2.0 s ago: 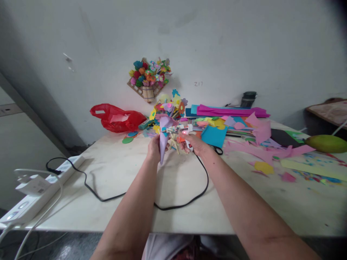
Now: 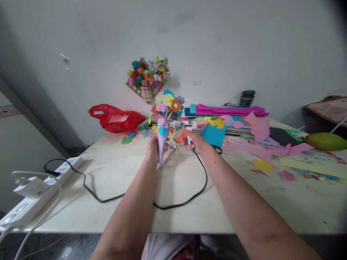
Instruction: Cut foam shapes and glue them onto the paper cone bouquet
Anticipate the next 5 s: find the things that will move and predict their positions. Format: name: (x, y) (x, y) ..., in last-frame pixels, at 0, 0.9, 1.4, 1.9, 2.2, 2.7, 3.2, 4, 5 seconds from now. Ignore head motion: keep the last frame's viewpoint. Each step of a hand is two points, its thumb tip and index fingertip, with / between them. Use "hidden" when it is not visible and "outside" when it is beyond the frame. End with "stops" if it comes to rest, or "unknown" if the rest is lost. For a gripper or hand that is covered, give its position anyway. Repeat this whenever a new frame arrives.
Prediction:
left hand: (157, 133)/(168, 135) (167, 143)/(168, 138) (166, 143)/(167, 138) (165, 144)/(166, 139) (165, 143)/(167, 140) (171, 144)/(167, 134) (171, 139)/(164, 138) (156, 131)/(167, 138) (156, 134)/(166, 137)
right hand: (181, 128)/(181, 136) (176, 136)/(180, 143) (176, 136)/(180, 142) (179, 137)/(182, 144) (181, 133)/(183, 142) (182, 133)/(184, 143) (188, 133)/(185, 143) (186, 134)/(183, 141) (178, 136)/(180, 144)

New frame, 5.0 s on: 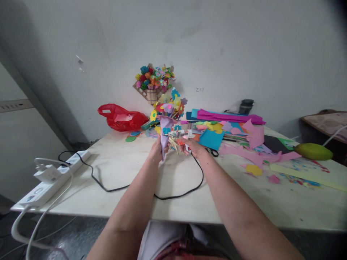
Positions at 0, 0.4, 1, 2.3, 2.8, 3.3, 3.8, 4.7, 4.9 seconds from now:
white corded hot glue gun: (183, 135) (185, 135) (185, 136) (188, 135) (188, 135) (188, 134) (187, 135) (188, 136) (191, 135)
right hand: (179, 137)/(180, 145) (182, 137)/(179, 143) (180, 138)/(180, 143) (185, 137)/(186, 145) (184, 139)/(185, 146) (183, 137)/(186, 144) (184, 136)/(185, 144) (183, 139)/(184, 147) (185, 136)/(187, 142)

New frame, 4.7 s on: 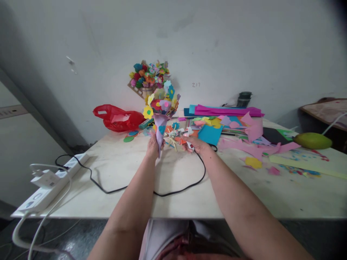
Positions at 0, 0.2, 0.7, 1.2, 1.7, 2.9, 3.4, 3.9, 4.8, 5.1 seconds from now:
left hand: (151, 130)/(162, 139) (161, 131)/(162, 137) (166, 136)/(159, 136) (167, 136)/(160, 135) (167, 138)/(161, 137) (169, 139)/(163, 138) stops
right hand: (180, 136)/(182, 144) (183, 132)/(185, 139) (182, 138)/(183, 134) (182, 138)/(183, 135) (181, 136)/(183, 139) stops

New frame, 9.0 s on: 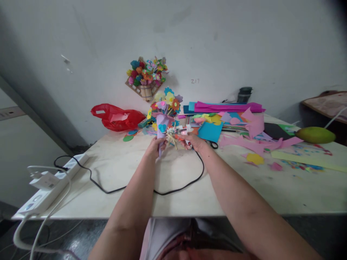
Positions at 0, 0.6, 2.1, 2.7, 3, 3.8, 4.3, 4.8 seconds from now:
purple paper cone flower bouquet: (163, 119) (165, 119) (163, 119) (163, 119) (163, 119) (165, 119) (161, 117) (157, 116)
white corded hot glue gun: (182, 130) (183, 129) (183, 130) (185, 129) (184, 130) (186, 129) (190, 127) (189, 127)
left hand: (167, 139)/(167, 136) (166, 139)/(169, 137) (165, 139)/(168, 137) (164, 139)/(168, 137) (164, 139)/(168, 137) (166, 140)/(168, 137) (165, 138)/(162, 137) (163, 136)/(158, 135)
right hand: (178, 136)/(181, 141) (179, 134)/(180, 137) (179, 136)/(182, 139) (181, 134)/(183, 138) (180, 136)/(183, 138) (183, 132)/(184, 137) (183, 129)/(185, 134) (182, 130)/(186, 135)

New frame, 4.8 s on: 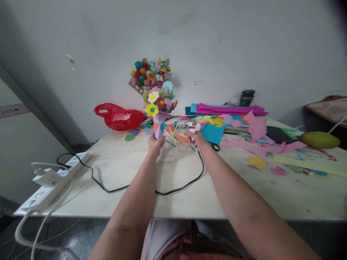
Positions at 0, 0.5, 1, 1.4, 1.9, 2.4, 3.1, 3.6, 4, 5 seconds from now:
purple paper cone flower bouquet: (159, 116) (162, 117) (163, 117) (165, 118) (165, 118) (165, 118) (165, 118) (165, 118) (166, 119) hidden
white corded hot glue gun: (191, 129) (188, 129) (186, 130) (186, 130) (186, 130) (186, 130) (186, 130) (187, 129) (186, 130) (182, 130)
right hand: (185, 131)/(188, 136) (182, 133)/(184, 137) (180, 134)/(184, 139) (180, 135)/(184, 139) (181, 134)/(184, 139) (180, 135)/(184, 139) (179, 136)/(184, 140) (181, 134)/(184, 138) (180, 135)/(185, 138) (175, 134)/(180, 140)

